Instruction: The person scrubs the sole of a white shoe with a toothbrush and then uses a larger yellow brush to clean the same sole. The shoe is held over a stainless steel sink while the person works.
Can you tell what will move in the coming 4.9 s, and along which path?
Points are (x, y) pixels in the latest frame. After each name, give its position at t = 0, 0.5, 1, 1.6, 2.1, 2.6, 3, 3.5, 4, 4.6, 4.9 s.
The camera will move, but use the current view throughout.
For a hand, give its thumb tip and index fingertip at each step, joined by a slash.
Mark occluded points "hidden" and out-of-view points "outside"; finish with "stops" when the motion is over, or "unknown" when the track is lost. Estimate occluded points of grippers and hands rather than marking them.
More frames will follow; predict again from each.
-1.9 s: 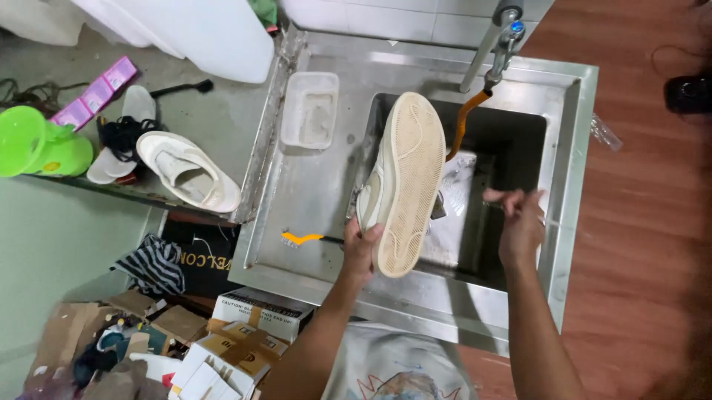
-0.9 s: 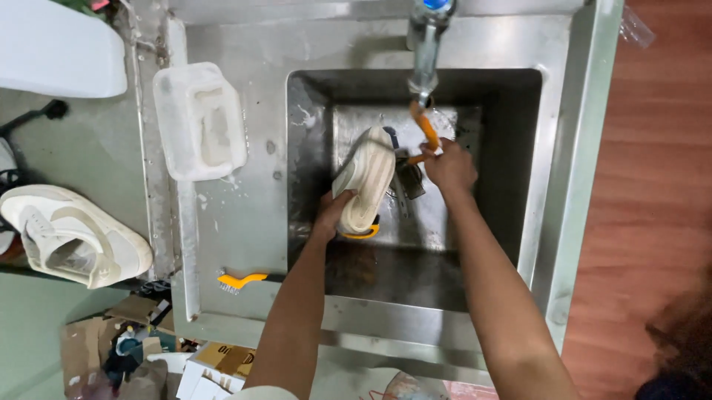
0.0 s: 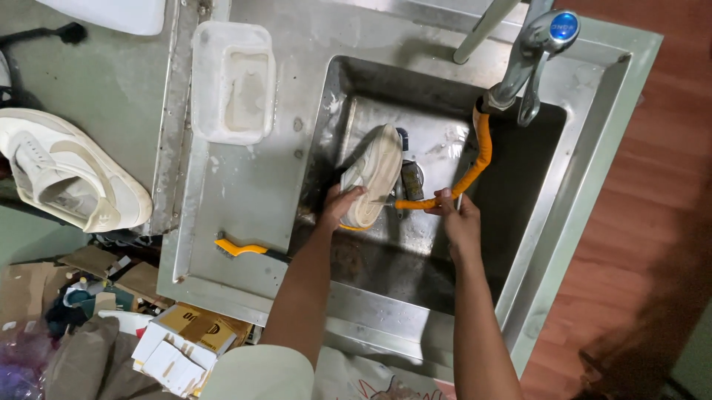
white shoe with beige sole: (373, 178) (381, 177) (357, 233) (360, 254) (367, 292) (359, 284) (356, 283) (328, 302) (221, 259) (173, 261) (181, 244)
thin white toothbrush: (458, 202) (457, 208) (427, 291) (423, 325) (430, 328) (445, 336) (444, 351) (368, 332) (265, 306) (243, 267) (244, 268)
left hand: (367, 188)/(360, 188) (369, 196)/(365, 189) (290, 329)/(310, 257) (278, 371)/(296, 290) (273, 399)/(293, 311) (272, 382)/(288, 300) (255, 364)/(268, 307) (251, 330)/(273, 292) (111, 312)/(127, 253) (30, 265)/(109, 236) (56, 215)/(139, 214)
right hand: (447, 186)/(436, 192) (445, 200)/(455, 196) (426, 297)/(427, 288) (421, 325)/(420, 319) (428, 330)/(433, 325) (443, 337)/(450, 337) (434, 336)/(434, 323) outside/(411, 347) (236, 310)/(270, 246) (226, 273)/(244, 221) (214, 269)/(233, 208)

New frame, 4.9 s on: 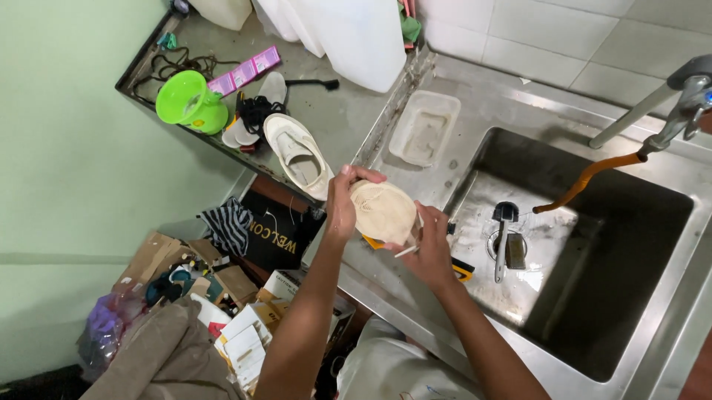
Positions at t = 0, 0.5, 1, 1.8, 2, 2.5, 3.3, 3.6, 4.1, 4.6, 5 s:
white shoe with beige sole: (384, 213) (396, 206) (398, 207) (400, 206) (400, 207) (401, 207) (399, 209) stops
thin white toothbrush: (407, 251) (456, 243) (444, 229) stops
left hand: (344, 165)/(380, 181) (360, 143)/(402, 166) (375, 147)/(408, 168) (381, 147)/(411, 168) (383, 148)/(410, 169) (384, 145)/(412, 169) (382, 148)/(409, 173) (382, 149)/(410, 174) (387, 152)/(413, 175) stops
right hand: (385, 246)/(418, 204) (429, 222)/(418, 241) (405, 210)/(415, 220) stops

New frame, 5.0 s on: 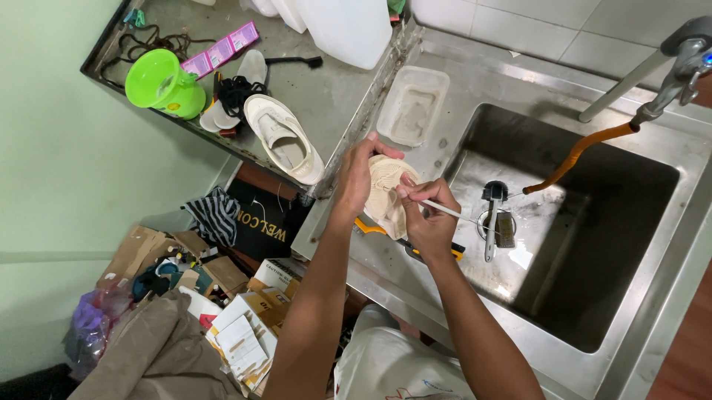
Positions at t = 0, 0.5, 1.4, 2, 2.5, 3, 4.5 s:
right hand: (398, 189)/(410, 199) (399, 188)/(412, 198) (396, 190)/(407, 200) (405, 185)/(415, 196) (407, 184)/(417, 197) (403, 189)/(414, 203) (393, 194)/(413, 215)

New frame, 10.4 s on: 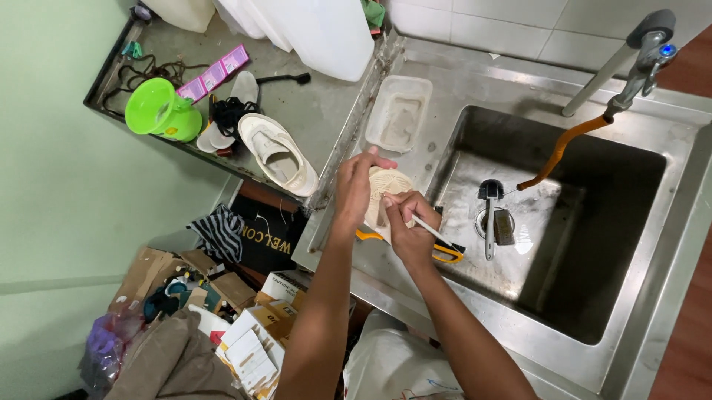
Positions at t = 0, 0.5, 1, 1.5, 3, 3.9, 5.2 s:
thin white toothbrush: (425, 227) (431, 221) (433, 229) (439, 225) (448, 216) (452, 211) (438, 224)

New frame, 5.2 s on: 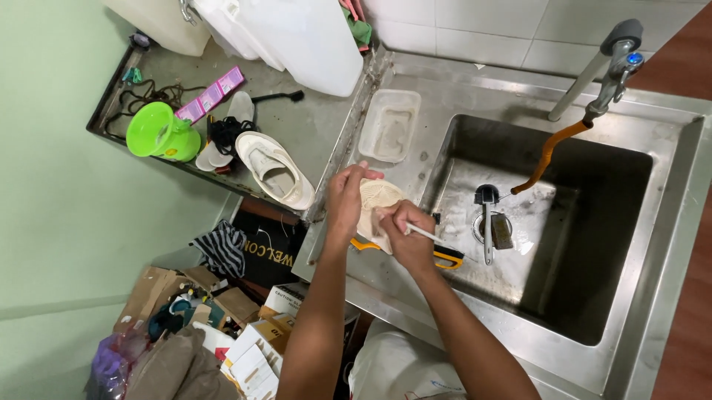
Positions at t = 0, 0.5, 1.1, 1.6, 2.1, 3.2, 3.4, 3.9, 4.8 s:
white shoe with beige sole: (378, 211) (381, 211) (382, 211) (376, 214) (372, 215) (339, 209) (342, 212) (340, 215) (340, 221)
thin white toothbrush: (422, 231) (418, 229) (421, 228) (440, 251) (406, 291) (404, 288) (404, 288) hidden hidden
yellow brush with black handle: (378, 247) (378, 247) (378, 247) (378, 247) (378, 247) (438, 184) (406, 134) (390, 134) (338, 257)
left hand: (365, 160)/(380, 174) (370, 160)/(385, 172) (374, 162)/(387, 175) (361, 161)/(373, 175) (362, 178)/(364, 181) (313, 177)/(315, 190) (309, 181)/(318, 194) (286, 196)/(315, 201) (304, 205)/(321, 208)
right hand: (381, 215)/(400, 235) (381, 207)/(400, 232) (385, 204)/(406, 230) (403, 245)/(419, 255) (427, 316)/(425, 298) (462, 202)/(449, 185) (418, 151)/(412, 141) (405, 156)/(402, 142) (363, 283)/(364, 255)

